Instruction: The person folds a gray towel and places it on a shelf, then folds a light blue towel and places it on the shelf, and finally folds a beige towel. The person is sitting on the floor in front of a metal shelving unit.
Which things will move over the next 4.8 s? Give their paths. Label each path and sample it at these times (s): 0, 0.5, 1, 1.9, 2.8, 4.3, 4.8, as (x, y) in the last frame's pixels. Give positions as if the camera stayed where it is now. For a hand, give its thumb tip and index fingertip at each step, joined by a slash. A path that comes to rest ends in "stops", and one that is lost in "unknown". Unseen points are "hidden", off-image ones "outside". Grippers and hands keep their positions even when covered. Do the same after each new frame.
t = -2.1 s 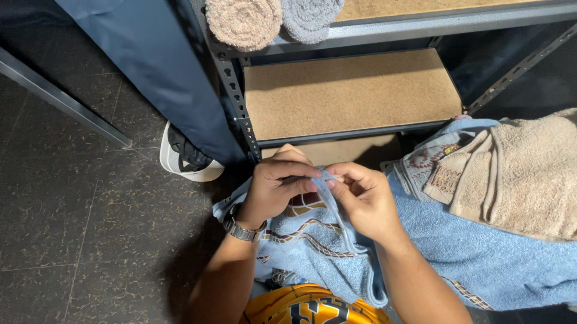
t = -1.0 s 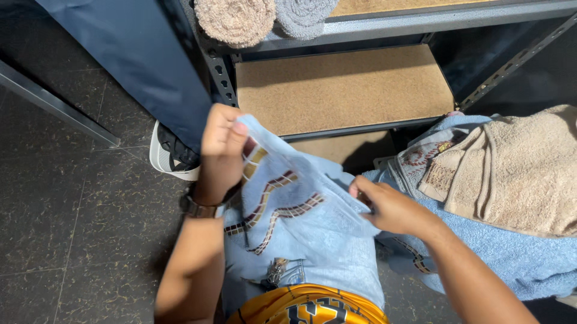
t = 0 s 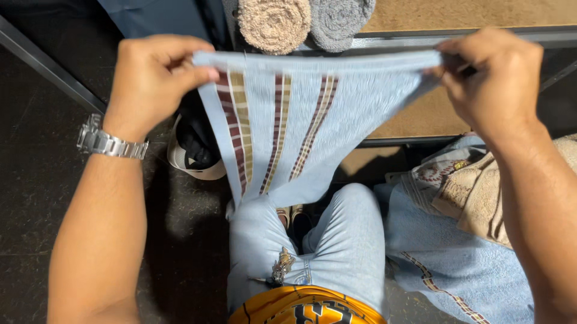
light blue towel with checkered stripes: (302, 117) (308, 123) (311, 135) (325, 163) (313, 230) (310, 215) (311, 216)
left hand: (220, 81)/(213, 57) (232, 83)/(226, 72) (236, 101)/(231, 99) (244, 168)/(239, 156) (248, 285)/(249, 274) (253, 279)/(255, 263) (247, 262)/(251, 247)
right hand: (426, 74)/(439, 56) (402, 92)/(422, 78) (391, 106)/(408, 97) (411, 158)/(421, 155) (380, 305)/(379, 298) (373, 274)/(370, 266) (378, 267)/(372, 259)

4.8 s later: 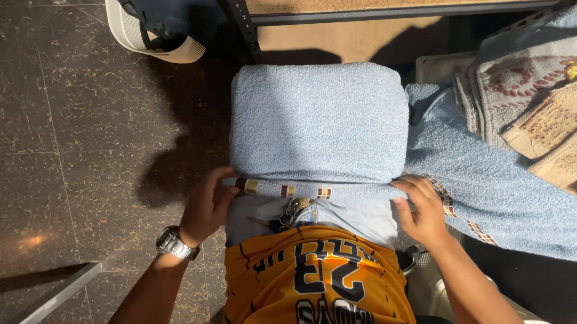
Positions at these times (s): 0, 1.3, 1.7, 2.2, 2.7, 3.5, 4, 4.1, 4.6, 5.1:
light blue towel with checkered stripes: (319, 133) (317, 136) (316, 135) (320, 135) (318, 132) (325, 98) (311, 139) (311, 139) (311, 137) (308, 128)
left hand: (236, 194)/(239, 176) (251, 191)/(245, 198) (282, 203)/(271, 196) (293, 212)/(294, 179) (297, 202)/(285, 168) (264, 95)/(258, 106) (283, 207)/(273, 184) (283, 199)/(277, 185) (289, 200)/(288, 180) (285, 174)/(271, 164)
right hand: (398, 199)/(392, 188) (397, 200)/(394, 204) (371, 208)/(379, 195) (360, 208)/(371, 179) (349, 205)/(369, 171) (455, 93)/(450, 104) (359, 207)/(373, 179) (359, 204)/(371, 181) (348, 200)/(351, 182) (347, 182)/(365, 165)

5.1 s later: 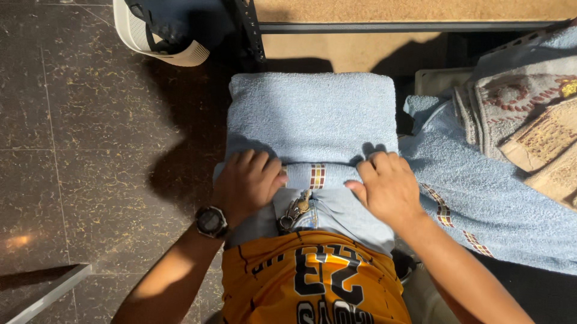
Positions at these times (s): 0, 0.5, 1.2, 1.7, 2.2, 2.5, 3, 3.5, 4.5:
light blue towel with checkered stripes: (312, 140) (312, 132) (312, 131) (326, 103) (346, 79) (320, 142) (324, 140) (326, 133) (327, 117)
left hand: (288, 184)/(274, 173) (290, 169)/(276, 164) (289, 189)/(271, 147) (262, 121)/(270, 92) (272, 61)/(276, 60) (280, 160)/(275, 161) (282, 182)/(291, 156) (299, 176)/(300, 152) (307, 133)/(289, 115)
right hand: (348, 193)/(365, 177) (356, 170)/(367, 167) (344, 190)/(366, 146) (387, 123)/(396, 104) (453, 56)/(447, 61) (402, 167)/(400, 172) (373, 193)/(382, 165) (372, 185)/(369, 166) (368, 146)/(379, 131)

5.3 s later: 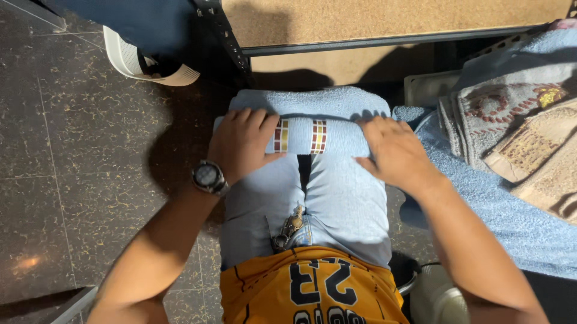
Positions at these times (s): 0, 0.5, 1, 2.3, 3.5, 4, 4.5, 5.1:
light blue towel with checkered stripes: (311, 128) (313, 82) (304, 170) (302, 153) (304, 170) (303, 159) (303, 173) (302, 172)
left hand: (280, 161)/(276, 124) (256, 67)/(254, 61) (260, 195)/(262, 185) (288, 199)/(276, 158) (290, 219)/(284, 192) (277, 204)/(266, 166) (288, 238)/(265, 192) (289, 227)/(265, 189)
right hand: (355, 165)/(366, 138) (399, 86)/(393, 62) (364, 209)/(360, 188) (334, 197)/(346, 153) (347, 215)/(354, 188) (345, 198)/(358, 160) (352, 225)/(365, 189) (350, 217)/(359, 182)

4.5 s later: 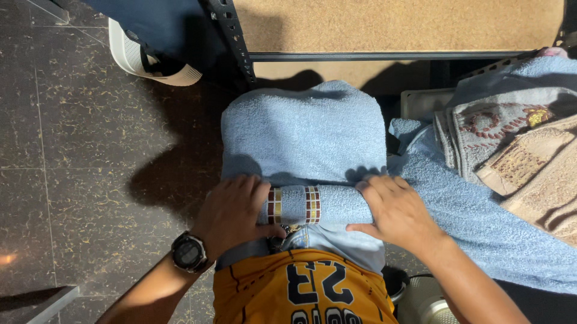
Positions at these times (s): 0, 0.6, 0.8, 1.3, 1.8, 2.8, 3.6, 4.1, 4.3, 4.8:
light blue towel with checkered stripes: (305, 176) (304, 174) (303, 171) (315, 110) (332, 54) (312, 175) (310, 157) (309, 150) (307, 153) (309, 141)
left hand: (287, 239)/(266, 192) (289, 227)/(267, 189) (278, 220)/(264, 176) (243, 116)/(267, 93) (263, 38)/(274, 20) (276, 221)/(271, 177) (293, 177)/(269, 160) (285, 163)/(271, 152) (288, 188)/(275, 154) (262, 172)/(263, 136)
right hand: (350, 229)/(364, 194) (348, 221)/(359, 186) (373, 214)/(358, 174) (407, 143)/(392, 88) (437, 74)/(423, 23) (354, 222)/(371, 191) (344, 191)/(364, 165) (351, 169)/(369, 158) (351, 183)/(363, 163) (354, 181)/(373, 143)

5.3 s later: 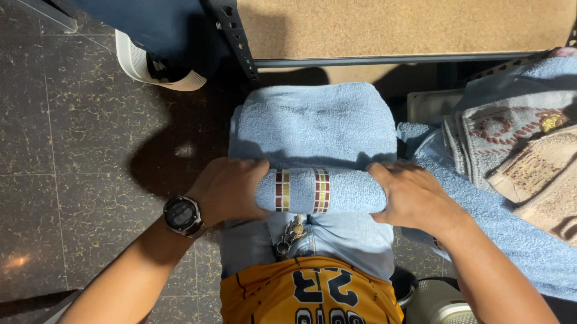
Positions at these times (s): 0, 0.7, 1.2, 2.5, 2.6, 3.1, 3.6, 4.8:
light blue towel with checkered stripes: (316, 171) (315, 164) (330, 79) (318, 195) (318, 193) (316, 180) (317, 166) (322, 172)
left hand: (270, 218)/(265, 176) (282, 215)/(273, 158) (256, 82)/(272, 40) (278, 230)/(288, 208) (281, 228)/(294, 206) (304, 208)/(288, 173) (304, 173)/(284, 157) (279, 215)/(278, 161)
right hand: (374, 226)/(375, 185) (360, 222)/(374, 163) (417, 105)/(421, 49) (364, 237)/(377, 210) (356, 236)/(369, 209) (340, 218)/(363, 181) (351, 174)/(365, 159) (367, 216)/(378, 177)

